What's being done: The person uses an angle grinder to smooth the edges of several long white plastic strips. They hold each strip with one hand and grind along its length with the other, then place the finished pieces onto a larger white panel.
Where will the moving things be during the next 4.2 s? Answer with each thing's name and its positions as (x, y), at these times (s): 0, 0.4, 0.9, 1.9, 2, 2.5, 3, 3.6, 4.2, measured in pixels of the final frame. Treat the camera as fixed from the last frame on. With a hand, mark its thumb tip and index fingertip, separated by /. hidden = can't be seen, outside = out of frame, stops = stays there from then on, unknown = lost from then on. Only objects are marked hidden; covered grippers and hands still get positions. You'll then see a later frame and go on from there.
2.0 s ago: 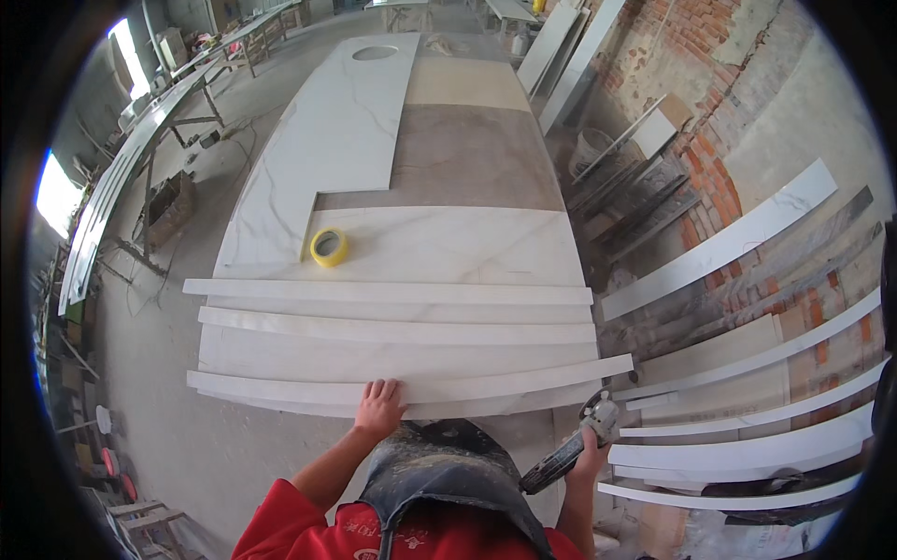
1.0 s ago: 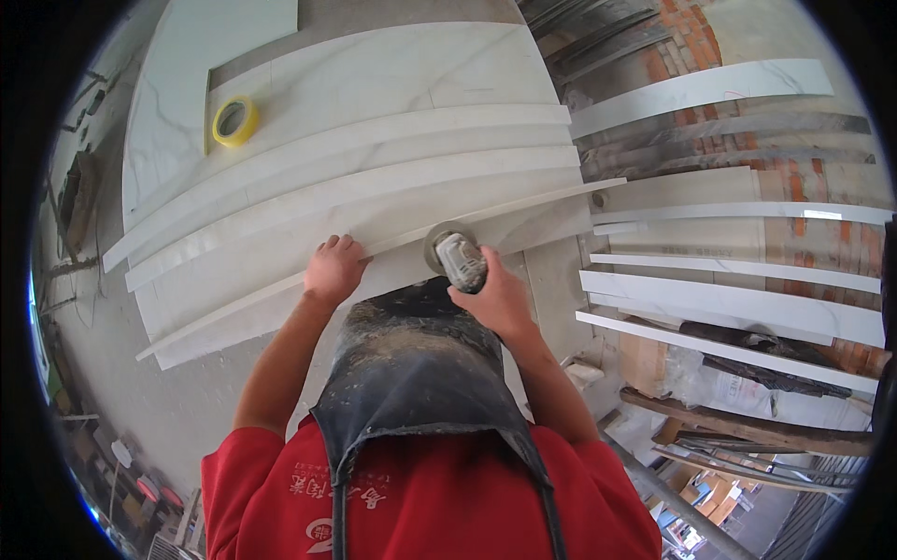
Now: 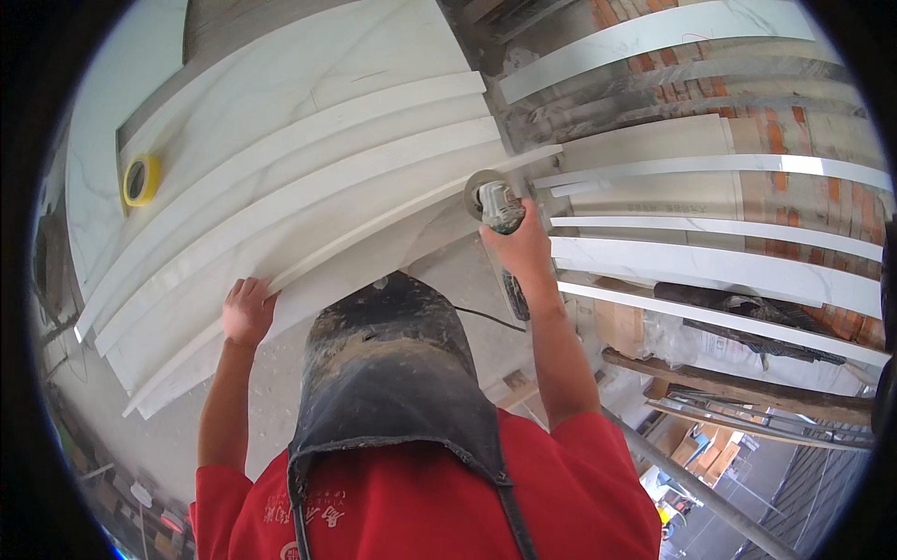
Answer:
angle grinder: (503, 214) (557, 190) (557, 205) (574, 180) (582, 187) (402, 262) (453, 221) (562, 169) (561, 177)
long white strip: (320, 256) (321, 256) (317, 259) (320, 261) (322, 262) (293, 261) (303, 255) (314, 252) (313, 252)
left hand: (274, 294)/(269, 281) (269, 298)/(264, 284) (271, 300)/(264, 286) (266, 302)/(261, 288) (268, 304)/(262, 289) (276, 287)/(262, 284) (276, 289)/(260, 288) (266, 296)/(250, 296) (266, 297)/(250, 296)
right hand: (484, 229)/(522, 201) (539, 196)/(573, 185) (541, 208)/(569, 199) (559, 181)/(588, 175) (572, 176)/(597, 176) (397, 288)/(416, 237) (439, 245)/(472, 205) (545, 175)/(579, 164) (549, 173)/(576, 171)

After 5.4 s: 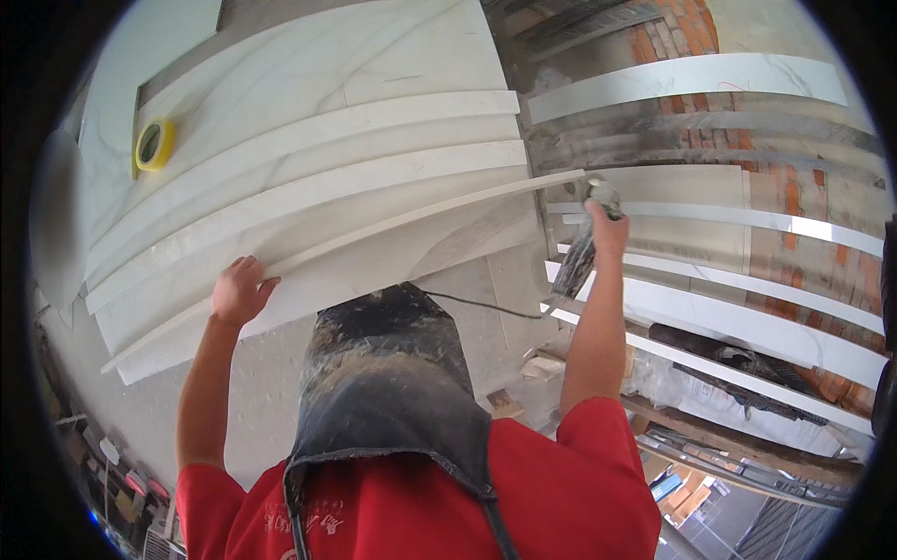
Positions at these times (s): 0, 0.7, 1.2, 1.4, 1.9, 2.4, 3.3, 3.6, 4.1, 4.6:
angle grinder: (589, 235) (393, 273) (597, 233) (585, 264) (519, 330) (489, 359) (484, 389) (485, 387) (482, 371) (471, 376)
long white strip: (315, 252) (317, 260) (320, 257) (306, 268) (264, 303) (270, 315) (235, 174) (226, 152) stops
long white strip: (290, 193) (290, 193) (290, 193) (290, 193) (290, 193) (290, 193) (290, 193) (290, 193) (290, 193) (289, 219)
left hand: (272, 282)/(258, 279) (277, 286)/(266, 284) (268, 290)/(261, 281) (281, 296)/(268, 281) (246, 331)/(232, 304) (229, 329)/(222, 308) (179, 222)/(176, 196) (179, 212)/(178, 185) (199, 263)/(193, 217) (221, 278)/(222, 248)
right hand: (588, 202)/(610, 212) (392, 307)/(418, 256) (596, 209)/(617, 213) (608, 235)/(606, 235) (560, 296)/(549, 288) (535, 344)/(533, 334) (530, 376)/(536, 368) (536, 373)/(535, 365) (527, 351)/(525, 340) (496, 358)/(490, 346)

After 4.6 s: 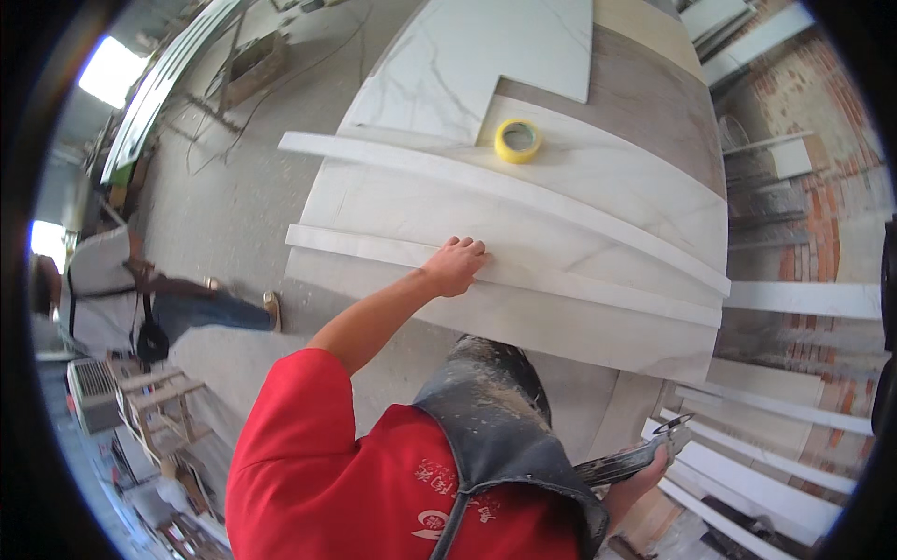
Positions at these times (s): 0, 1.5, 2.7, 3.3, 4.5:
angle grinder: (631, 458) (398, 362) (380, 320) (431, 337) (444, 322)
long white strip: (505, 272) (507, 313) (497, 306) (490, 303) (486, 304)
left hand: (471, 279)/(490, 260) (305, 279)/(315, 266) (309, 280)/(317, 264) (310, 280)/(318, 265) (302, 276)/(310, 262)
right hand: (661, 448)/(653, 441) (377, 365)/(427, 358) (359, 329)/(402, 308) (407, 334)/(460, 330) (418, 324)/(471, 317)

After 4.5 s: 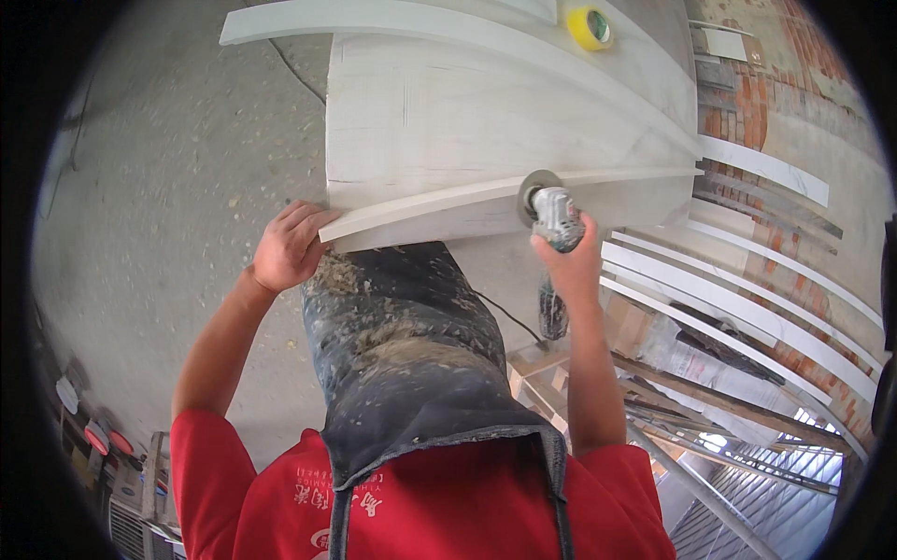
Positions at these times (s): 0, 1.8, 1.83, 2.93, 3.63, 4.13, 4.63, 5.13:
angle grinder: (558, 228) (573, 212) (581, 211) (504, 230) (607, 200) (656, 189) (568, 212) (617, 199)
long white strip: (519, 183) (527, 176) (531, 177) (515, 173) (513, 164) (509, 158) (511, 159) (512, 167)
left hand: (321, 240)/(336, 213) (329, 238)/(334, 220) (329, 237)/(334, 220) (281, 244)/(290, 223) (255, 250)/(263, 228) (246, 250)/(251, 230) (250, 250)/(255, 236) (244, 255)/(248, 240)
right hand: (535, 239)/(578, 215) (550, 224)/(591, 205) (558, 221)/(597, 204) (499, 262)/(527, 210) (597, 213)/(622, 196) (649, 189)/(664, 190) (568, 238)/(583, 202) (610, 214)/(629, 194)

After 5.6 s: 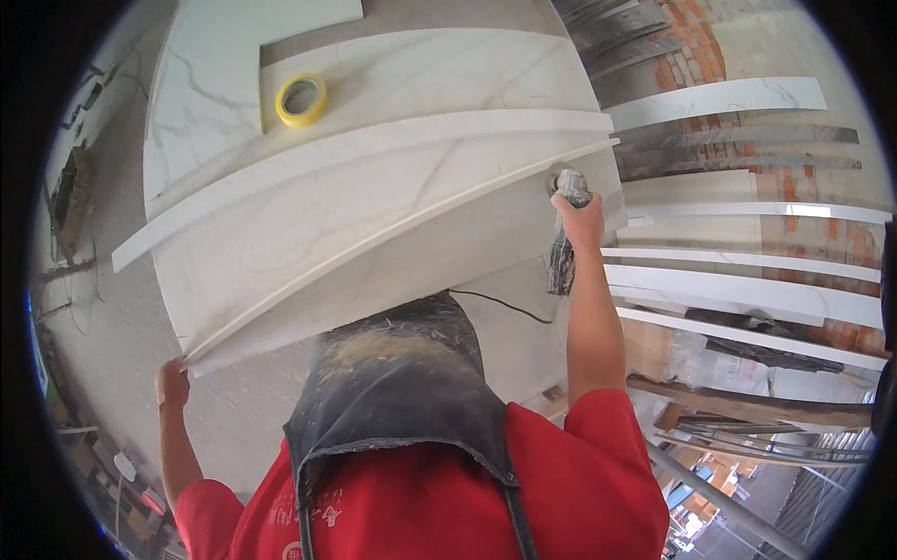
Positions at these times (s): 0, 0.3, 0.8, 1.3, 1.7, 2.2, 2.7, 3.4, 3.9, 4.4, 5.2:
angle grinder: (569, 200) (475, 237) (313, 328) (435, 255) (536, 211) (555, 255) (533, 301) (587, 269) (593, 271) (554, 239) (435, 251)
long white strip: (385, 234) (385, 234) (377, 253) (391, 248) (395, 247) (392, 239) (400, 243) (416, 223) (410, 225) (381, 238) (381, 237)
left hand: (182, 370)/(184, 358) (185, 371)/(186, 361) (191, 372)/(193, 361) (186, 374)/(188, 363) (184, 375)/(185, 364) (184, 377)/(183, 360) (196, 380)/(186, 357) (358, 275)/(346, 248) (351, 270)/(349, 250) (351, 268)/(342, 264) (349, 267)/(341, 260)
right hand: (553, 202)/(583, 198) (463, 258)/(494, 226) (333, 352)/(322, 301) (434, 281)/(454, 236) (522, 225)/(554, 202) (568, 224)/(583, 227) (552, 276)/(564, 275) (592, 255)/(601, 247) (600, 254)/(613, 247) (536, 253)/(568, 226) (441, 277)/(449, 229)

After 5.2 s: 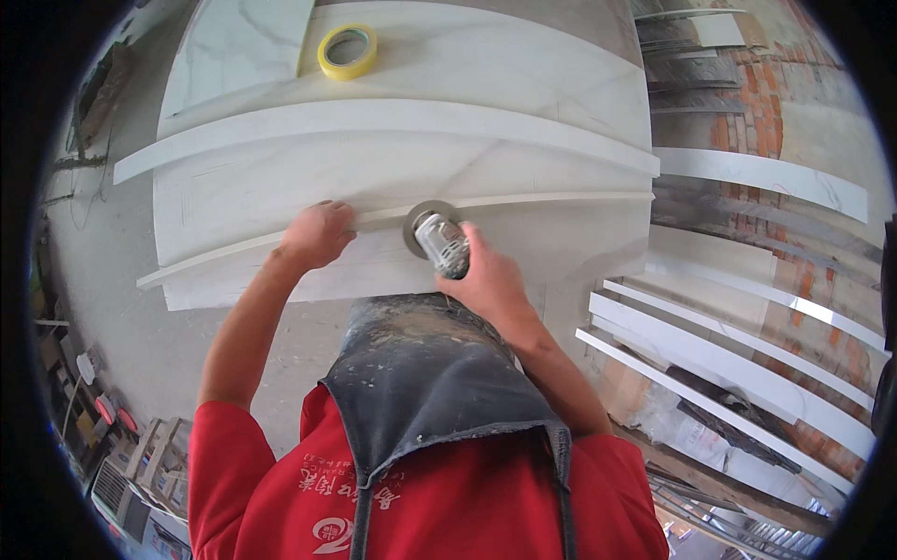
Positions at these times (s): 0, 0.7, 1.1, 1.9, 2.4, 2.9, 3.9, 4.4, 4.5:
angle grinder: (444, 246) (571, 230) (618, 226) (649, 240) (643, 237) (554, 246) (621, 236) (655, 238) (654, 244)
long white strip: (392, 214) (421, 211) (429, 213) (432, 216) (427, 216) (424, 221) stops
left hand: (351, 236)/(344, 226) (336, 239)/(327, 229) (324, 243)/(316, 231) (317, 248)/(307, 239) (315, 246)/(306, 237) (330, 245)/(323, 237) (316, 249)/(312, 239) stops
right hand: (443, 275)/(466, 227) (556, 246)/(588, 222) (604, 235)/(633, 222) (645, 232)/(660, 235) (634, 229)/(651, 230) (545, 265)/(570, 238) (608, 246)/(635, 236) (645, 236)/(664, 237) (643, 239)/(663, 241)

